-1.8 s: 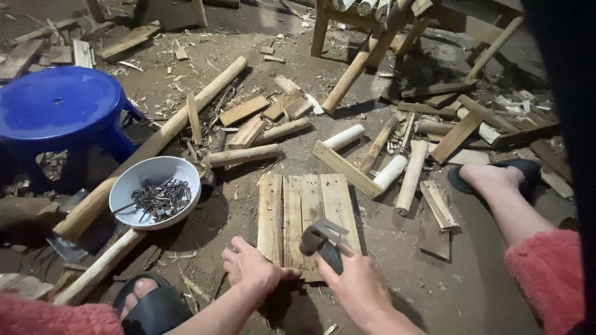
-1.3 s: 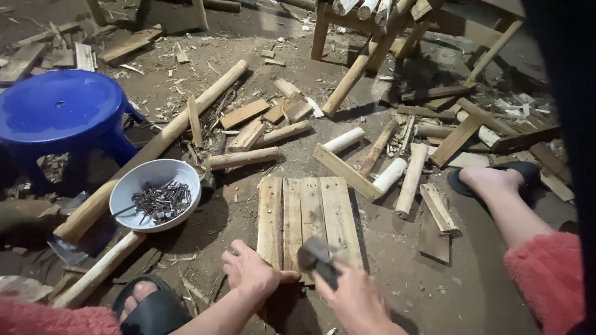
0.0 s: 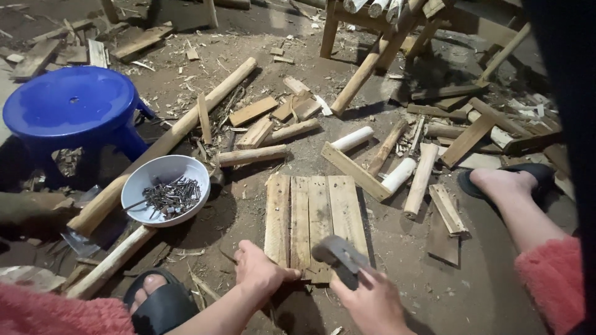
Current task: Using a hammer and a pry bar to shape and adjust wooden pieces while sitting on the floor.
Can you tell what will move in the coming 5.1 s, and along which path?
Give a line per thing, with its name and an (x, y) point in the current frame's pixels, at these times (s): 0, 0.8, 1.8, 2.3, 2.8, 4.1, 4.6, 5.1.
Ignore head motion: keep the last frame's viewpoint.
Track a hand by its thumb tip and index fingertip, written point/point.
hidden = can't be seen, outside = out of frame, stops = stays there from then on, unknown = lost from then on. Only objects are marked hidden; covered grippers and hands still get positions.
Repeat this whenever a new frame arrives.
claw hammer with black handle: (346, 270) (353, 278) (348, 279) (357, 269) (390, 243) (395, 238) (388, 242) (384, 242)
left hand: (298, 273)/(253, 254) (299, 273)/(253, 254) (282, 270)/(261, 267) (285, 265)/(268, 268) (302, 260)/(291, 273) (341, 246)/(337, 245) (355, 245)/(350, 235) (349, 244)/(353, 233)
right hand: (340, 280)/(343, 284) (344, 288)/(346, 288) (338, 294)/(345, 281) (350, 282)/(358, 276) (380, 245)/(386, 260) (383, 244)/(385, 254) (377, 244)/(382, 259) (376, 245)/(383, 262)

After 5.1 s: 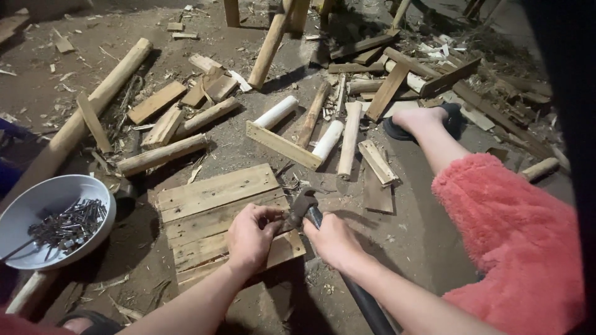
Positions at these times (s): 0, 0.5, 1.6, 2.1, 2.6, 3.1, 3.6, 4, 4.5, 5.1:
claw hammer with black handle: (315, 217) (315, 218) (302, 191) (297, 187) (304, 207) (311, 216) (313, 216) (312, 216) (310, 215) (301, 213)
left hand: (280, 228)/(283, 216) (278, 226)/(280, 215) (271, 236)/(239, 214) (266, 237)/(239, 218) (269, 234)/(262, 226) (279, 235)/(280, 225) (282, 228)/(281, 221) (278, 221)/(280, 218) stops
right hand: (306, 222)/(317, 236) (305, 224)/(318, 239) (295, 202)/(305, 211) (292, 198)/(300, 207) (299, 213)/(309, 226) (300, 227)/(317, 236) (303, 225)/(319, 233) (304, 224)/(321, 232) (308, 224)/(317, 232) (297, 220)/(304, 232)

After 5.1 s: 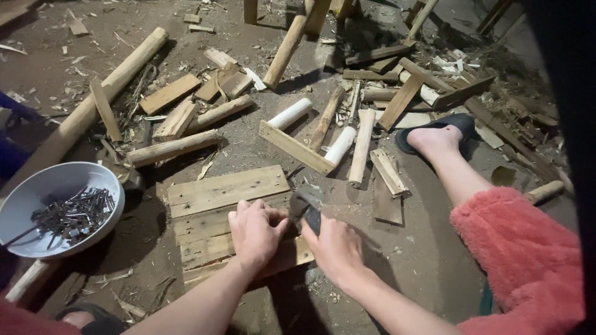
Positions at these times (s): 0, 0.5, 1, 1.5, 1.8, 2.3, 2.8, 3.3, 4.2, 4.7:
claw hammer with black handle: (312, 217) (314, 214) (314, 213) (310, 213) (314, 206) (311, 211) (308, 221) (324, 205) (320, 216) (314, 218)
left hand: (289, 220)/(284, 223) (291, 221)/(285, 225) (292, 222)/(289, 221) (281, 228)/(267, 212) (280, 231)/(267, 213) (279, 228)/(265, 215) (279, 232)/(266, 216) (281, 230)/(281, 221) (290, 224)/(286, 220) (288, 224)/(280, 222)
right hand: (308, 224)/(313, 236) (306, 218)/(310, 237) (308, 218)/(314, 236) (305, 219)/(313, 223) (304, 212)/(311, 235) (305, 217)/(309, 227) (300, 225)/(310, 239) (314, 211)/(324, 227) (310, 224)/(320, 239) (298, 223)/(311, 238)

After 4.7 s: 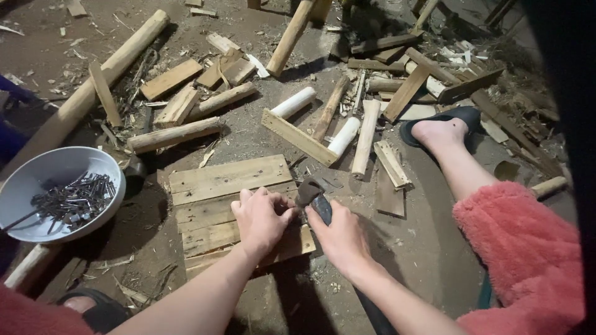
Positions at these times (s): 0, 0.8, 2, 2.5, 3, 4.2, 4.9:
claw hammer with black handle: (321, 207) (317, 210) (317, 208) (377, 213) (434, 277) stops
short chunky wood block: (177, 107) (177, 107) (177, 107) (177, 107) (177, 107) (248, 81) (372, 203)
left hand: (293, 212)/(286, 210) (289, 211)/(285, 214) (289, 215)/(289, 214) (297, 210)/(290, 211) (298, 210)/(292, 210) (236, 97)/(229, 100) (300, 234)/(277, 221)
right hand: (304, 211)/(317, 227) (312, 215)/(314, 228) (304, 214)/(317, 231) (366, 218)/(379, 223) (348, 211)/(353, 209) (335, 193)/(330, 188) (370, 176)/(369, 182)

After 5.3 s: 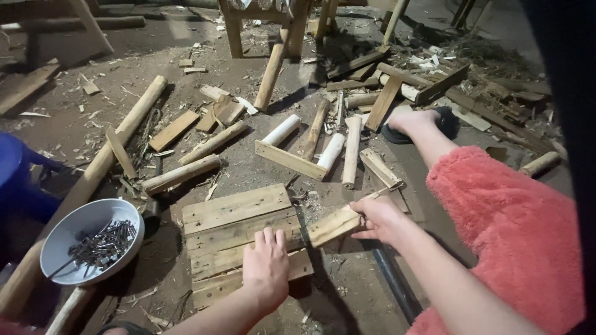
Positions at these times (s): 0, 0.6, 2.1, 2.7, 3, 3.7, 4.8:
square panel of wooden slats: (245, 242) (248, 242) (233, 242) (230, 233) (233, 238) (237, 243) (241, 239)
short chunky wood block: (345, 219) (394, 151) (385, 153) stops
pale wood block with nail holes: (380, 168) (380, 168) (373, 172) (339, 171) (320, 223) (308, 235) (312, 235)
left hand: (273, 269)/(269, 242) (288, 286)/(270, 239) (276, 269)/(265, 278) (288, 263)/(287, 278) (296, 266)/(299, 281) (271, 286)/(267, 296) (292, 237)/(289, 235)
right hand: (353, 207)/(353, 210) (395, 179)/(410, 172) (370, 187)/(375, 180) (349, 189)/(356, 181) (330, 218)/(337, 207) (314, 240)/(328, 220) (300, 264)/(306, 272)

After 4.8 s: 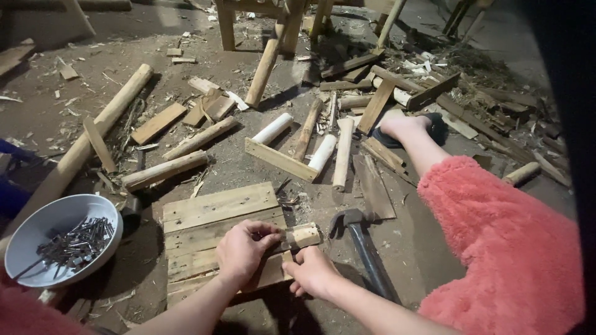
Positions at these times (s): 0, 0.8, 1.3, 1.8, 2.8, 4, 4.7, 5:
claw hammer with black handle: (363, 247) (363, 247) (363, 247) (363, 247) (359, 243) (293, 229) (285, 230) (277, 207)
left hand: (280, 239)/(276, 237) (278, 241)/(276, 239) (280, 252)/(272, 231) (279, 245)/(277, 225) (276, 238)/(214, 213) (267, 244)/(202, 217) stops
right hand: (287, 267)/(293, 275) (287, 267)/(296, 264) (287, 274)/(298, 258) (296, 265)/(295, 226) (351, 266)/(377, 245) (299, 243)/(304, 245) (294, 244)/(300, 243) (286, 222)/(294, 228)

